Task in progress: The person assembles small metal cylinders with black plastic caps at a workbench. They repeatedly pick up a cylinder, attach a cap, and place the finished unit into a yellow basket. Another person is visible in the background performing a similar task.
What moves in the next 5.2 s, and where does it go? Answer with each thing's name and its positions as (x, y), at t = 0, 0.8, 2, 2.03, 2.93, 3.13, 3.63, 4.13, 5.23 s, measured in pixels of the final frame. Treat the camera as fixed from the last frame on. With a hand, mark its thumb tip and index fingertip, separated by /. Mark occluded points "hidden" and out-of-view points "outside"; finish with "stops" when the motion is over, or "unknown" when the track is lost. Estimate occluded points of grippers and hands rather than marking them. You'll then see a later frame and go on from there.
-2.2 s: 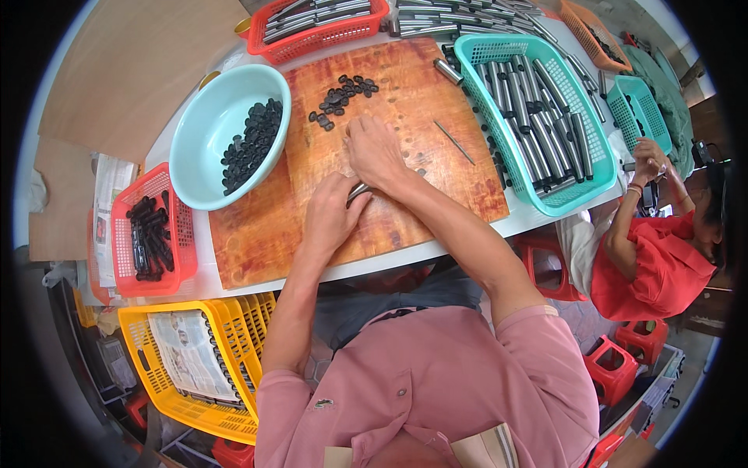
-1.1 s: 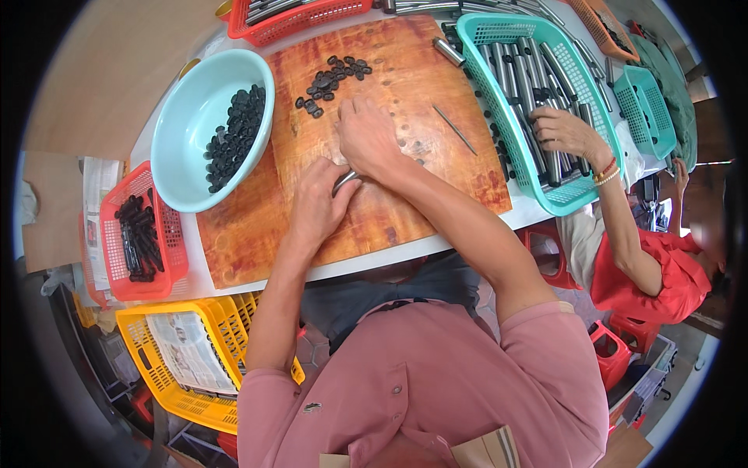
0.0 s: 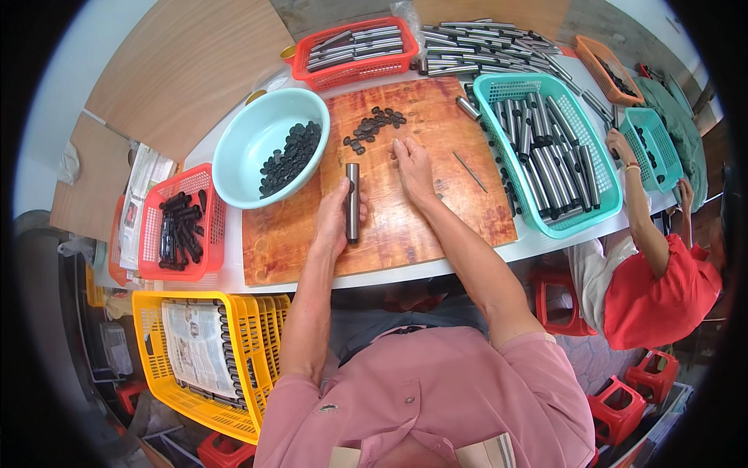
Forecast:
left hand: (342, 179)/(362, 185) (346, 180)/(367, 189) (370, 194)/(353, 173) (371, 194)/(354, 173) (348, 186)/(362, 186) (354, 185)/(367, 183) (364, 191)/(356, 172) (353, 190)/(363, 182) (346, 183)/(367, 193)
right hand: (396, 141)/(393, 153) (390, 145)/(391, 157) (362, 186)/(364, 184) (363, 186)/(364, 184) (372, 170)/(374, 179) (371, 170)/(374, 180) (366, 185)/(366, 182) (371, 173)/(372, 172) (365, 179)/(363, 179)

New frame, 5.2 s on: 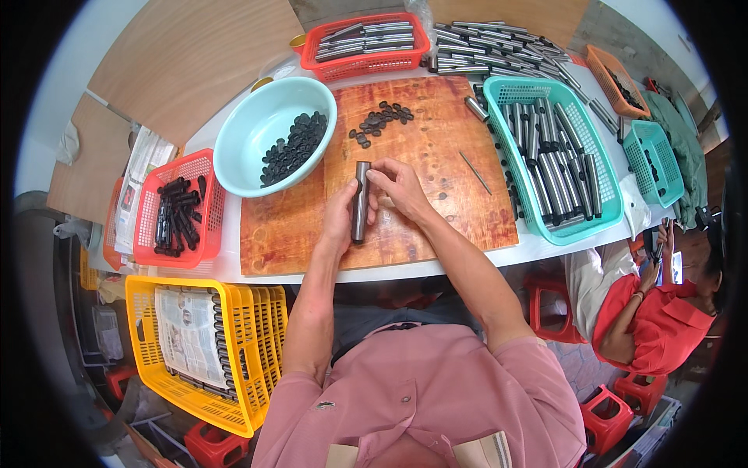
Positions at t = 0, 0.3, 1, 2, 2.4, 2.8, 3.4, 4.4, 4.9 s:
small black oval cap: (366, 177) (365, 175) hidden (382, 166) (393, 141) hidden hidden hidden hidden
small black oval cap: hidden hidden hidden hidden hidden hidden (400, 154) (356, 180) hidden
left hand: (350, 177)/(370, 188) (350, 176)/(371, 188) (358, 175)/(372, 185) (344, 180)/(358, 181) (347, 179)/(361, 183) (351, 178)/(364, 181) (353, 179)/(367, 182) (354, 181)/(365, 172) (356, 179)/(368, 179)
right hand: (369, 173)/(367, 174) (369, 173)/(366, 174) (371, 170)/(368, 172) (383, 171)/(387, 162) (398, 143)/(395, 136) (382, 122)/(379, 116) (400, 156)/(397, 152) (365, 187)/(365, 180) (366, 190)/(364, 180)

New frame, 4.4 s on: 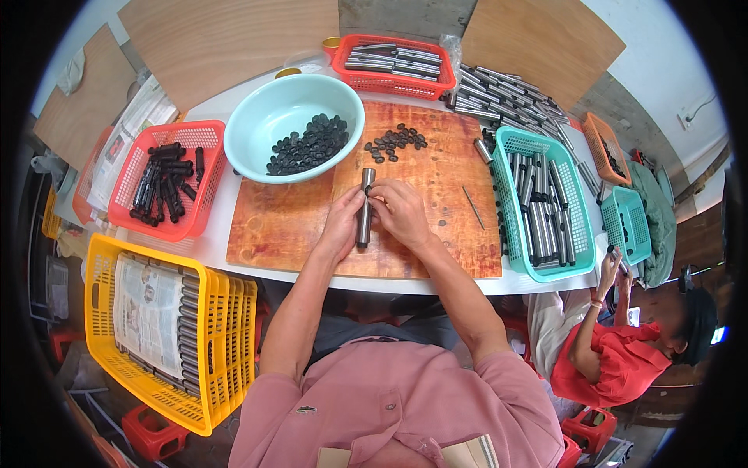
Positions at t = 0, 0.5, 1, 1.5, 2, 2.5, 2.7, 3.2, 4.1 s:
steel cylinder with black end: (365, 208) (364, 212) (363, 212) (383, 204) (395, 194) (394, 200) (398, 203) (389, 210) (343, 246)
left hand: (362, 192)/(373, 185) (365, 190)/(374, 192) (363, 190)/(377, 198) (386, 207)/(390, 212) (390, 206)/(395, 187) (395, 209)/(398, 194) (397, 211)/(397, 197) (396, 215)/(396, 203) (347, 248)/(350, 237)
right hand: (374, 199)/(376, 192) (374, 202)/(375, 193) (387, 197)/(387, 190) (395, 186)/(393, 187) (408, 191)/(402, 182) (409, 198)/(403, 191) (401, 176)/(402, 176) (393, 167)/(400, 166) (429, 147)/(422, 153)

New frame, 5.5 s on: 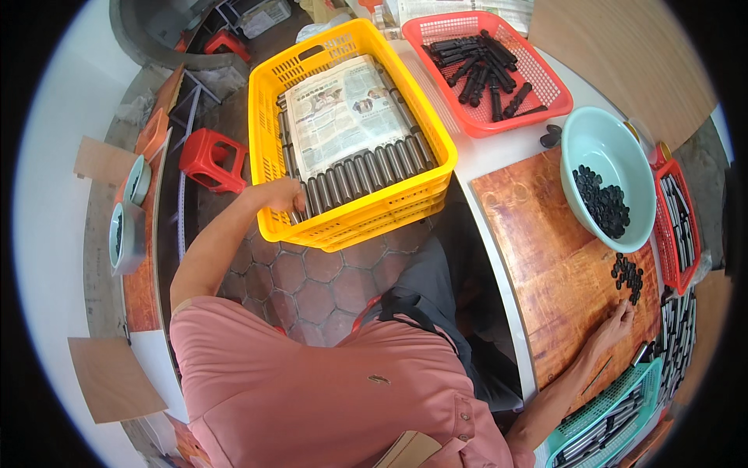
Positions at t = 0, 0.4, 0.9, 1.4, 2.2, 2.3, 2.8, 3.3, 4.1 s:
left hand: (287, 206)/(302, 206) (292, 183)/(304, 178) (292, 181)/(296, 179) (292, 185)/(296, 183) (298, 176)/(305, 176) (304, 172)/(314, 171) (318, 168)/(334, 164) (334, 162)/(353, 156) (358, 152)/(379, 145)

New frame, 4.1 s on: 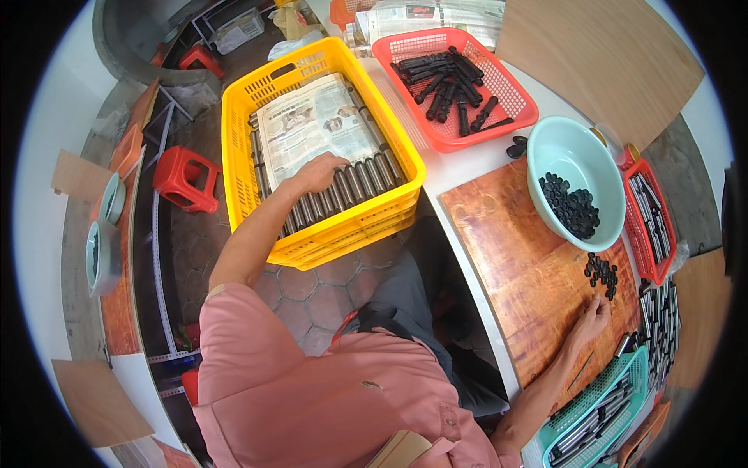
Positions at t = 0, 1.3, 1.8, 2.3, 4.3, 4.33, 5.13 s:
steel cylinder with black end: hidden hidden hidden hidden (606, 321) (601, 318) (556, 298)
left hand: (328, 171)/(348, 162) (439, 223)/(436, 218) (511, 285)/(528, 269) (512, 287)/(523, 275) (515, 288)/(523, 278) (516, 288)/(523, 279) (564, 297)/(570, 297)
right hand: (599, 295)/(592, 300) (589, 290)/(585, 294) (587, 323)/(596, 318) (556, 425)/(580, 433) (597, 339)/(605, 338) (595, 338)/(603, 336) outside

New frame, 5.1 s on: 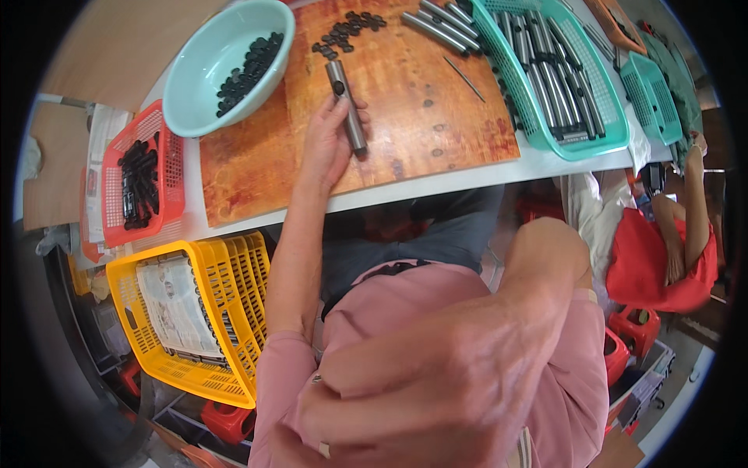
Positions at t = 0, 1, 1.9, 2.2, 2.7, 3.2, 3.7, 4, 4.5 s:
thin metal pick tool: (464, 78) (469, 82) (395, 76) (387, 78) (382, 80) (381, 85) (381, 86) (387, 85) (392, 85)
right hand: outside (468, 83)/(476, 77) (397, 74)/(394, 69) (384, 78)/(381, 75) (380, 80)/(377, 79) (379, 85)/(375, 85) (379, 83)/(375, 85) (387, 80)/(382, 81) (393, 79)/(387, 83)

